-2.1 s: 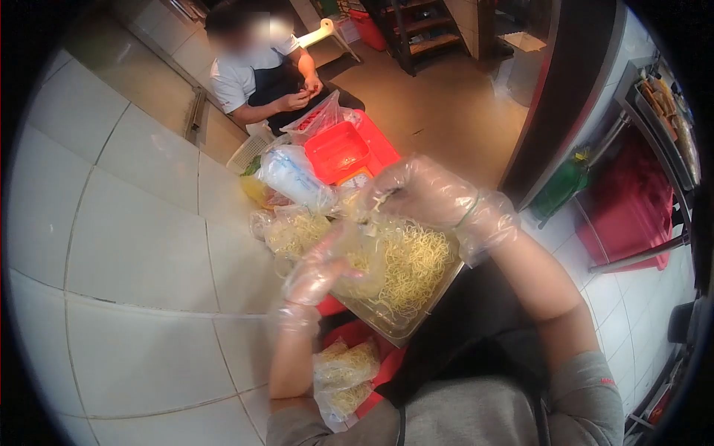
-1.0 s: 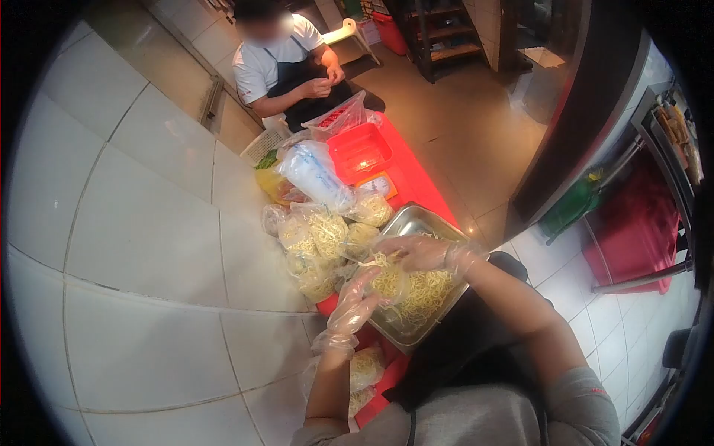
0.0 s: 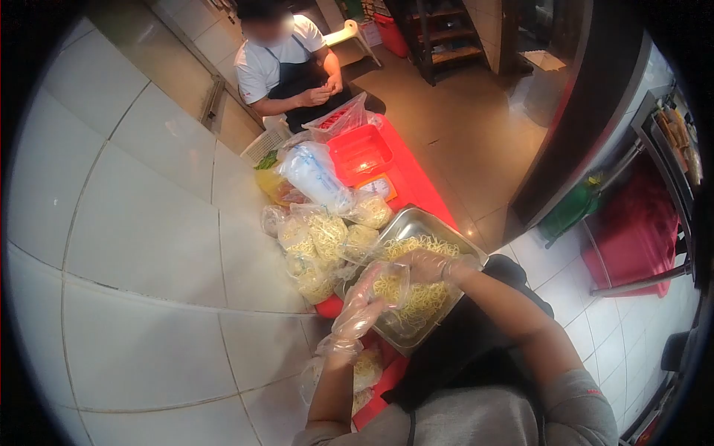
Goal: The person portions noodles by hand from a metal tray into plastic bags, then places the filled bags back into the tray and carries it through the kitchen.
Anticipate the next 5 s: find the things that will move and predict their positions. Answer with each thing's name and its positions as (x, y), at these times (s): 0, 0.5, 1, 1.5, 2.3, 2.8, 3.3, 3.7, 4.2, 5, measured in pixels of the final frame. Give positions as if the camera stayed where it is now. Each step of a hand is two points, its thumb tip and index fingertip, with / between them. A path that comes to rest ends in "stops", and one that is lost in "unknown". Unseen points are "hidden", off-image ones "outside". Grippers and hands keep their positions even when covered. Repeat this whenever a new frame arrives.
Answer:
clear plastic bag of noodles: (386, 288) (369, 227) (357, 144) (369, 159) (372, 156) (358, 148) (366, 155) (366, 155) (366, 155) (349, 415)
rectangular metal tray: (416, 279) (416, 279) (416, 279) (416, 279) (416, 279) (416, 279) (416, 279) (416, 279) (416, 279) (403, 292)
left hand: (382, 299)/(380, 266) (355, 217)/(346, 173) (347, 151)/(337, 122) (370, 220)/(362, 193) (367, 172)/(359, 141) (369, 180)/(364, 139) (357, 194)/(349, 164) (371, 285)/(358, 266) (372, 181)/(372, 166) (349, 403)/(349, 361)
right hand: (407, 282)/(394, 270) (427, 265)/(423, 254) (427, 270)/(426, 266) (424, 273)/(425, 264) (407, 204)/(399, 200) (380, 163)/(378, 156) (377, 135)/(371, 127) (403, 168)/(390, 162) (432, 293)/(419, 268) (456, 298)/(442, 279)

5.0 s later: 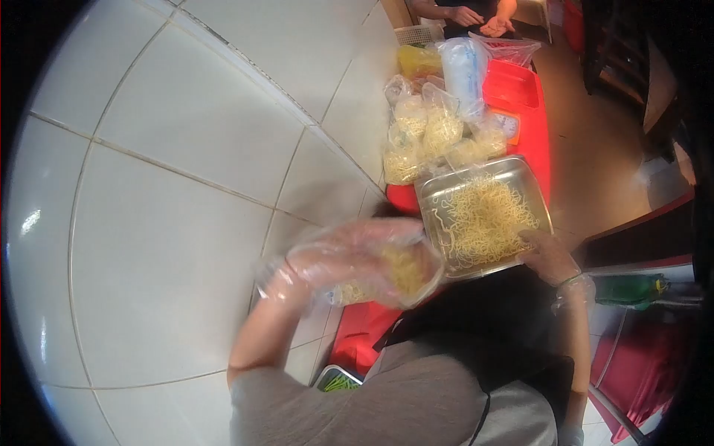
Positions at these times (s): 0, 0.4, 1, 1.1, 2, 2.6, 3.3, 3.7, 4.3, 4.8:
clear plastic bag of noodles: (402, 272) (361, 260) stops
clear plastic portion bag: hidden hidden hidden hidden hidden hidden (469, 219) (473, 230) (479, 251) (479, 251)
white and blue pack of plastic bags: (464, 76) (464, 76) (464, 76) (464, 76) (515, 65) (529, 83) (601, 174) (509, 199) (443, 65) (443, 74)
rectangular metal tray: (484, 217) (485, 220) (489, 217) (488, 215) (496, 208) stops
left hand: (391, 271)/(418, 231) (356, 270)/(355, 263) (453, 103)/(436, 65) (453, 69)/(432, 39) outside (471, 6)/(465, 14) (467, 172)/(465, 169) (518, 125)/(528, 146) (437, 40)/(458, 44) (442, 81)/(443, 84)
right hand: (523, 258)/(522, 233) (522, 266)/(522, 242) (521, 256)/(524, 234) (523, 254)/(525, 233) (521, 174)/(576, 106) (556, 148)/(548, 138) (622, 212)/(623, 206) (566, 177)/(555, 158) (499, 54)/(495, 46) (482, 92)/(479, 90)

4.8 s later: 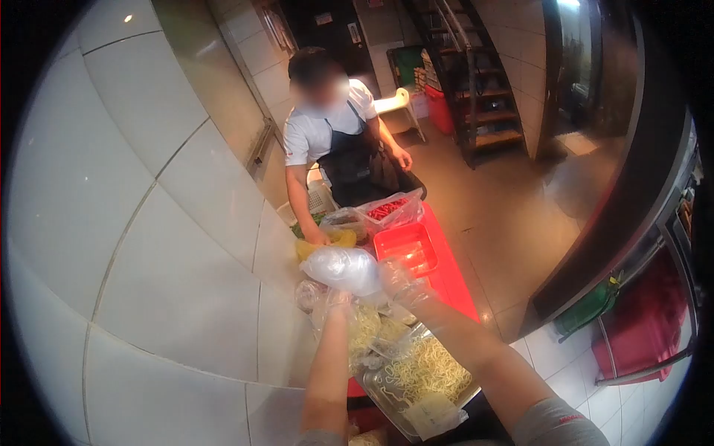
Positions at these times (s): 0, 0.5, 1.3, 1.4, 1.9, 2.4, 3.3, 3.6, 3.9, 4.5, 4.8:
clear plastic portion bag: (434, 416) (434, 416) (428, 393) (433, 378) (413, 374) (338, 417) (383, 358) (397, 367) (402, 374) (416, 369) (418, 373)
loose yellow noodles: (427, 371) (427, 371) (427, 371) (427, 371) (427, 371) (422, 372) (444, 372) (449, 378) (442, 383) (444, 383) (437, 375)
left hand: (345, 275)/(346, 274) (400, 384)/(386, 369) (386, 383)/(391, 377) (388, 395)/(391, 380) (408, 397)/(405, 383) (340, 410)/(339, 397) (404, 355)/(399, 353) (437, 364)/(437, 355) (428, 376)/(433, 348) (430, 376)/(445, 348) (428, 378)/(424, 347)
right hand: (384, 273)/(380, 270) (439, 392)/(434, 373) (465, 377)/(456, 377) (471, 361)/(460, 362) (448, 358)/(440, 361) (431, 383)/(422, 354) (449, 370)/(442, 349) (452, 381)/(439, 362) (437, 379)/(430, 375) (440, 366)/(434, 368) (429, 376)/(426, 366)

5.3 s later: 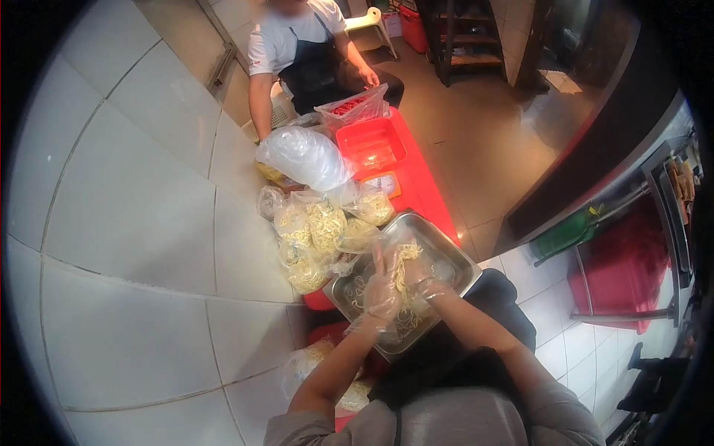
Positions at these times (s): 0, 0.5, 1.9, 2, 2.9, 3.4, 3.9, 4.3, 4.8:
clear plastic portion bag: (393, 273) (389, 277) (393, 273) (392, 271) (388, 269) (395, 233) (373, 137) (366, 151) (366, 151)
loose yellow noodles: (404, 268) (409, 300) (423, 309) (423, 309) (423, 309) (423, 309) (423, 309) (420, 296) (388, 297)
left hand: (403, 279)/(395, 246) (395, 285)/(395, 249) (399, 288)/(385, 245) (398, 288)/(385, 246) (390, 292)/(382, 248) (400, 232)/(386, 186) (384, 138)/(348, 105) (379, 212)/(356, 185) (350, 301)/(336, 294)
right hand: (390, 270)/(389, 258) (398, 281)/(398, 273) (406, 289)/(410, 258) (401, 283)/(407, 260) (408, 259)/(406, 258) (444, 257)/(441, 254) (431, 273)/(429, 271) (420, 282)/(424, 274) (407, 291)/(403, 261)

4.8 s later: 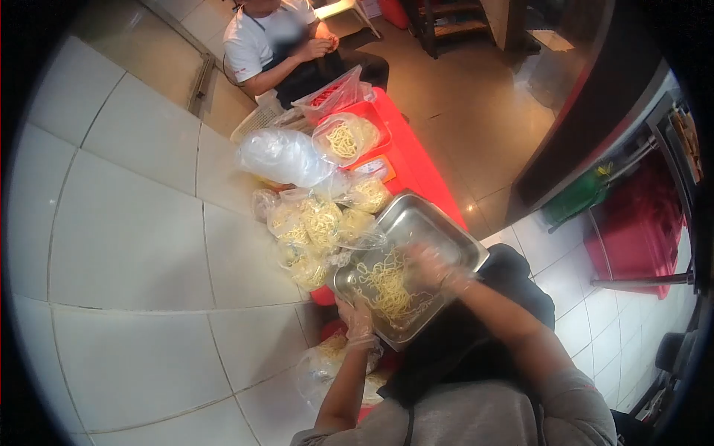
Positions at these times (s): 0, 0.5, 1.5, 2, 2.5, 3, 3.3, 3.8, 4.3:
clear plastic portion bag: (346, 138) (346, 138) (346, 138) (346, 138) (346, 138) (346, 138) (346, 138) (349, 107) (406, 258)
rectangular metal tray: (408, 269) (417, 252) (416, 254) (417, 251) (419, 257) (410, 260) stops
loose yellow noodles: (389, 288) (395, 300) (399, 293) (395, 301) (400, 291) (406, 280) (418, 256) (443, 234) (431, 269)
left hand: (355, 294)/(341, 288) (362, 270)/(347, 262) (360, 271)/(347, 262) (360, 269)/(350, 262) (364, 285)/(347, 281) (344, 272)/(318, 266) (348, 162)/(342, 141) (341, 114)/(332, 69) (399, 271)/(397, 224)
right hand: (411, 277)/(405, 246) (373, 292)/(364, 271) (418, 240)/(419, 214) (395, 314)/(385, 302) (408, 331)/(405, 326) (396, 264)/(387, 269) (409, 240)/(400, 246) (437, 211)/(427, 216) (426, 246)/(416, 251)

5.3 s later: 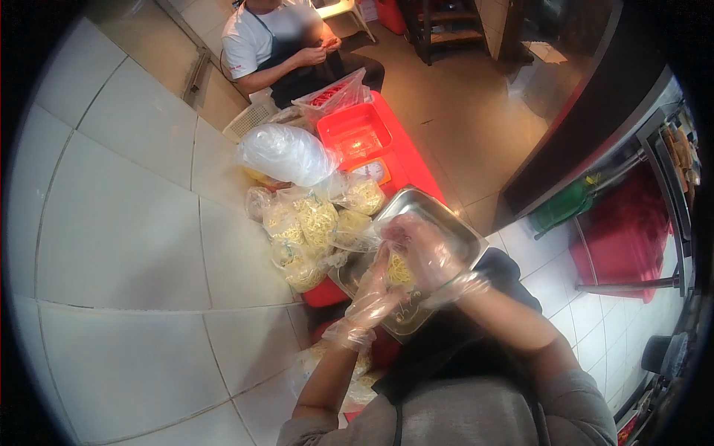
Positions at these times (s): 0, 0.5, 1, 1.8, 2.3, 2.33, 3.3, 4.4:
clear plastic portion bag: (396, 270) (400, 256) (400, 216) stops
left hand: (401, 288)/(388, 240) (400, 276)/(390, 231) (346, 264)/(324, 245) (351, 282)/(329, 267) (352, 280)/(330, 265) (352, 280)/(330, 265) (346, 259)/(340, 246) (326, 240)/(326, 208)
right hand: (403, 222)/(389, 230) (438, 206)/(431, 188) (392, 302)/(384, 296) (432, 274)/(432, 270) (384, 321)/(376, 309) (385, 324)/(379, 312) (374, 258)/(383, 279) (373, 190)/(363, 191)

